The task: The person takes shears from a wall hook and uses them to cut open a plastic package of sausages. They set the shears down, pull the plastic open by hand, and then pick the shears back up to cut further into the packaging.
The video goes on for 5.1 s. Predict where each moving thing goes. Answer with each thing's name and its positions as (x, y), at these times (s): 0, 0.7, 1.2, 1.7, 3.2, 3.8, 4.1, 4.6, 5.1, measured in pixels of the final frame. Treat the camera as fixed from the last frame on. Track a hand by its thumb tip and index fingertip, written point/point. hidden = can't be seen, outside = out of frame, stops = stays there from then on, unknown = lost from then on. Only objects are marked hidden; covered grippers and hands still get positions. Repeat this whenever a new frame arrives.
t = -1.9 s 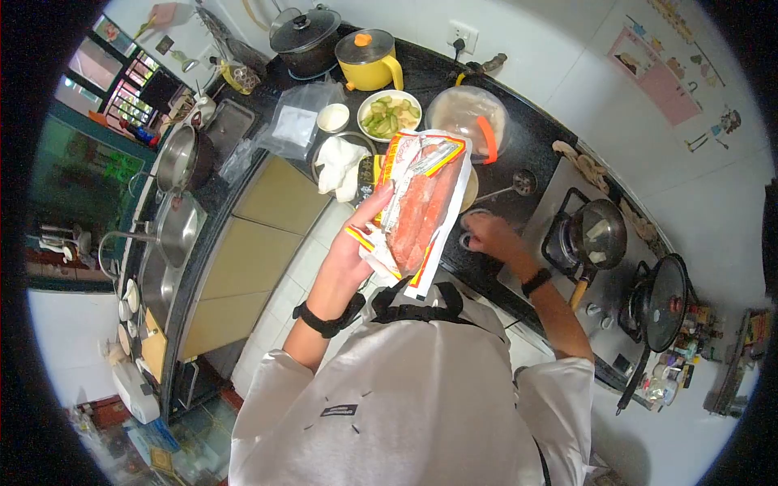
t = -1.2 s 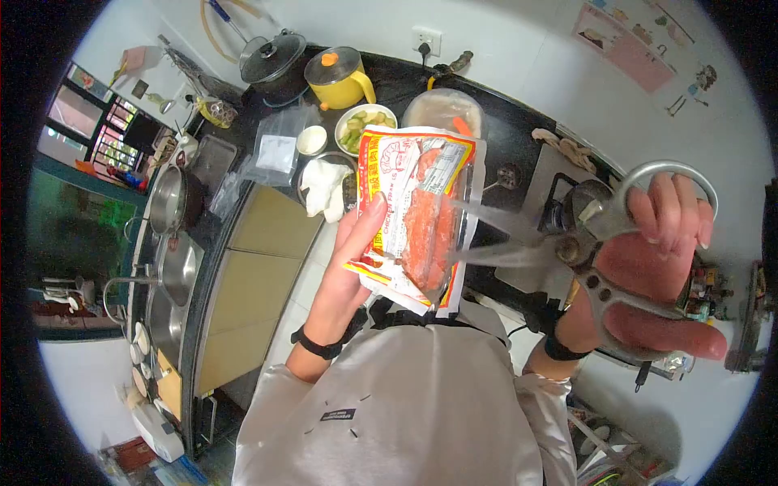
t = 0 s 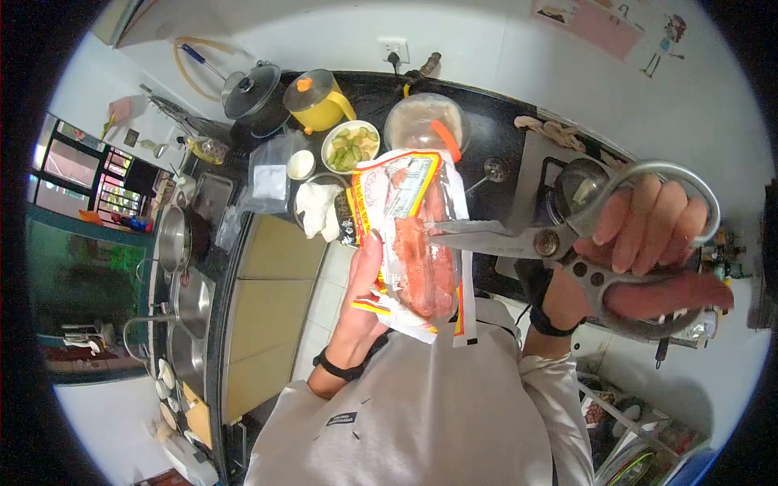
silver kitchen shears: (551, 243) (583, 207) (630, 205) (646, 203) (641, 188) (634, 207) (635, 218) (638, 226) (649, 255)
red and yellow plastic sausage package: (410, 241) (451, 197) (486, 199) (496, 216) (499, 193) (492, 165) (498, 166) (494, 157) (505, 177)
left hand: (365, 238)/(402, 216) (418, 182)/(446, 172) (448, 178)/(474, 171) (464, 198)/(481, 186) (473, 184)/(492, 173) (457, 161)/(480, 148) (457, 162)/(486, 148) (456, 159)/(485, 142) (474, 176)/(488, 152)
right hand: (723, 327)/(675, 259) (710, 317)/(668, 177) (721, 355)/(722, 219) (739, 341)/(743, 204) (747, 198)/(709, 198) (742, 308)/(721, 224) (743, 323)/(732, 217) (746, 334)/(731, 160) (738, 357)/(731, 282)

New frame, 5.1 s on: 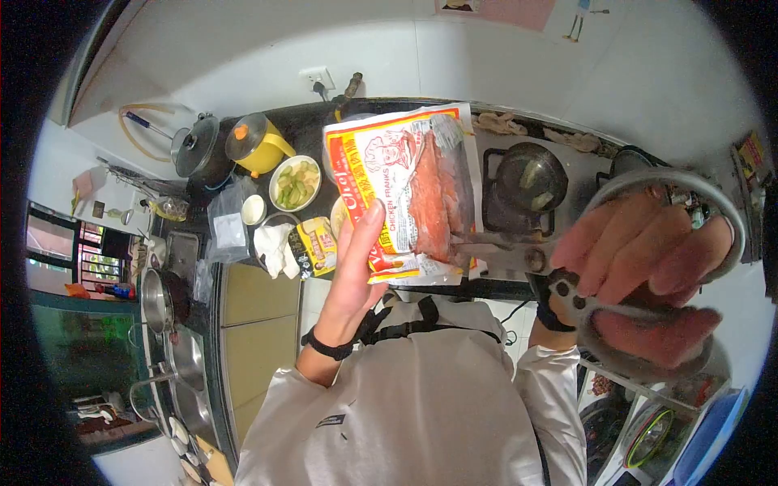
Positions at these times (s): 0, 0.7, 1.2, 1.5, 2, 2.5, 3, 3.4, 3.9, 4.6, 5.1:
silver kitchen shears: (541, 260) (536, 236) (540, 263) (566, 287) (567, 307) (563, 285) (585, 272) (570, 258) (559, 296) (584, 248) (468, 238)
red and yellow plastic sausage package: (404, 197) (408, 192) (419, 188) (425, 190) (429, 197) (448, 218) (434, 217) (433, 220) (440, 231) (423, 230) (411, 262)
left hand: (367, 207)/(385, 175) (369, 203)/(397, 179) (373, 194)/(406, 172) (380, 199)/(405, 173) (387, 206)/(411, 177) (410, 218)/(432, 198) (392, 220)/(414, 197) (391, 224)/(414, 198) (406, 239)/(425, 210) (389, 234)/(412, 219) (403, 265)/(410, 262)
right hand: (699, 362)/(670, 274) (652, 383)/(643, 218) (634, 422)/(669, 276) (649, 447)/(686, 323) (682, 428)/(683, 371) (720, 341)/(672, 310) (724, 322)/(689, 279) (706, 380)/(692, 221) (647, 422)/(674, 325) (695, 252)/(672, 238) (451, 216)/(459, 219)

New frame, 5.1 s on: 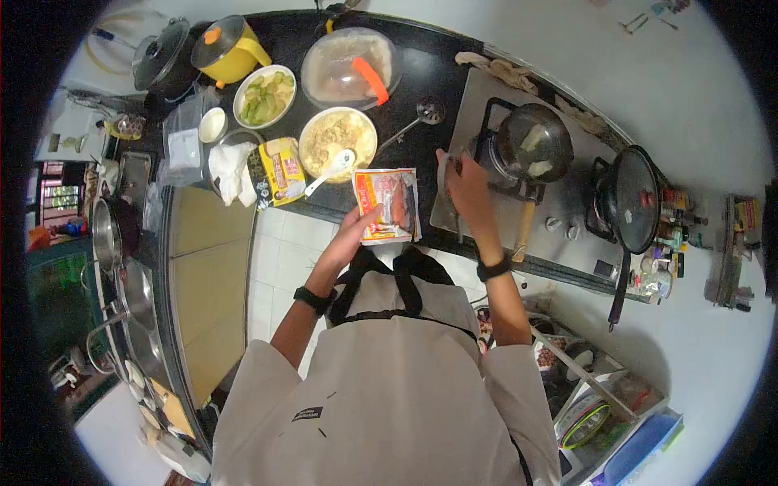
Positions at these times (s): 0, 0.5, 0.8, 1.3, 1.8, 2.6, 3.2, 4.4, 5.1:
silver kitchen shears: (453, 188) (426, 178) (414, 156) (424, 163) (424, 163) (424, 163) (424, 163) (450, 153) (401, 191)
red and yellow plastic sausage package: (387, 204) (383, 201) (382, 200) (381, 199) (410, 199) (390, 194) stops
left hand: (378, 208)/(385, 203) (379, 208)/(381, 203) (374, 206)/(377, 200) (359, 200)/(374, 195) (387, 196)/(398, 199) (385, 212)/(378, 192) (389, 218)/(380, 197) (395, 223)/(376, 197) (386, 232)/(372, 200)
right hand: (444, 162)/(450, 167) (421, 148)/(435, 144) (417, 147)/(424, 138) (402, 196)/(395, 192) (422, 199)/(418, 200) (402, 211)/(408, 209) (402, 206)/(402, 204) (444, 130)/(458, 121) (427, 225)/(420, 166)

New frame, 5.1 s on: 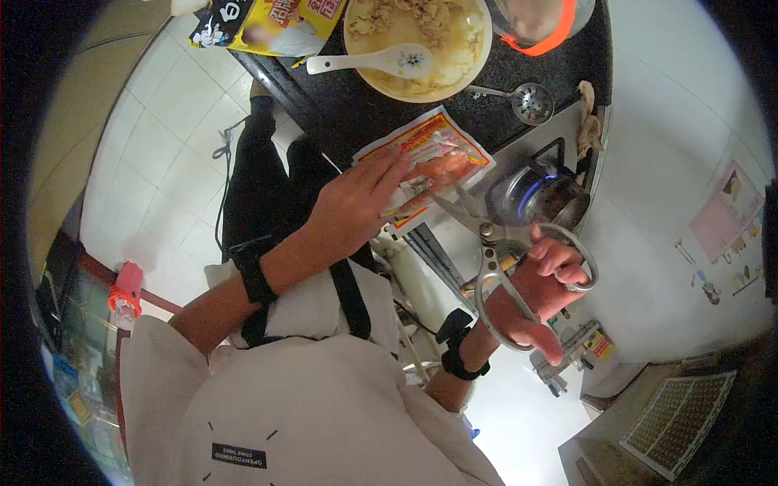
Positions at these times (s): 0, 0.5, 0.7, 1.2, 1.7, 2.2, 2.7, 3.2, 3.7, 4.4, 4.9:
silver kitchen shears: (489, 233) (485, 240) (479, 238) (475, 237) (483, 239) (503, 234) (490, 234) (524, 242) (472, 141) (484, 142) (484, 142)
red and yellow plastic sausage package: (425, 168) (428, 174) (423, 178) (419, 180) (422, 178) (427, 174) (425, 175) (430, 164) (436, 170) (409, 176) (427, 161)
left hand: (382, 204)/(403, 156) (388, 203)/(402, 171) (387, 203)/(404, 175) (385, 202)/(400, 179) (384, 199)/(400, 172) (392, 199)/(400, 166) (383, 194)/(400, 166) (384, 192)/(416, 157) (392, 194)/(428, 170) (379, 187)/(394, 149) (391, 180)/(407, 140)
right hand: (541, 379)/(561, 275) (557, 383)/(567, 274) (543, 372)/(562, 263) (553, 341)/(542, 266) (579, 323)/(543, 275) (588, 327)/(563, 275) (580, 306)/(547, 274) (593, 291)/(568, 252) (493, 137)/(501, 140) (425, 200)/(432, 168) (475, 228)/(505, 199)

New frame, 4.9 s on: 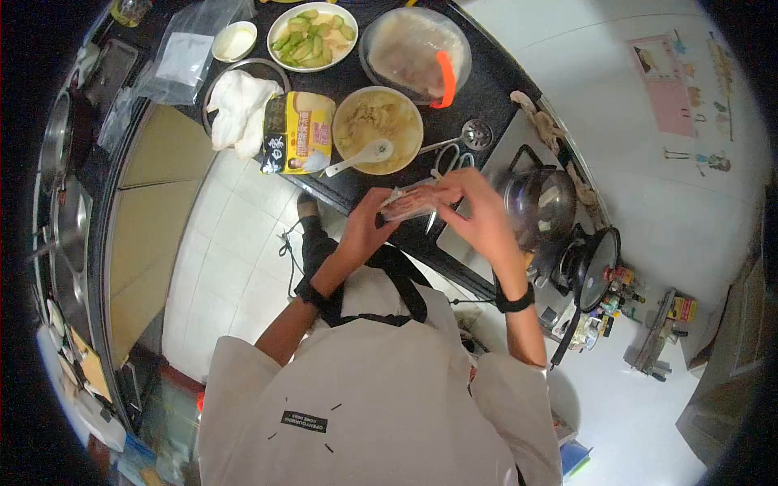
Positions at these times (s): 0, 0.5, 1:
single pink sausage: (435, 194) (457, 196) (464, 198)
right hand: (436, 217)/(440, 191) (462, 219)/(466, 214) (466, 220)/(461, 219)

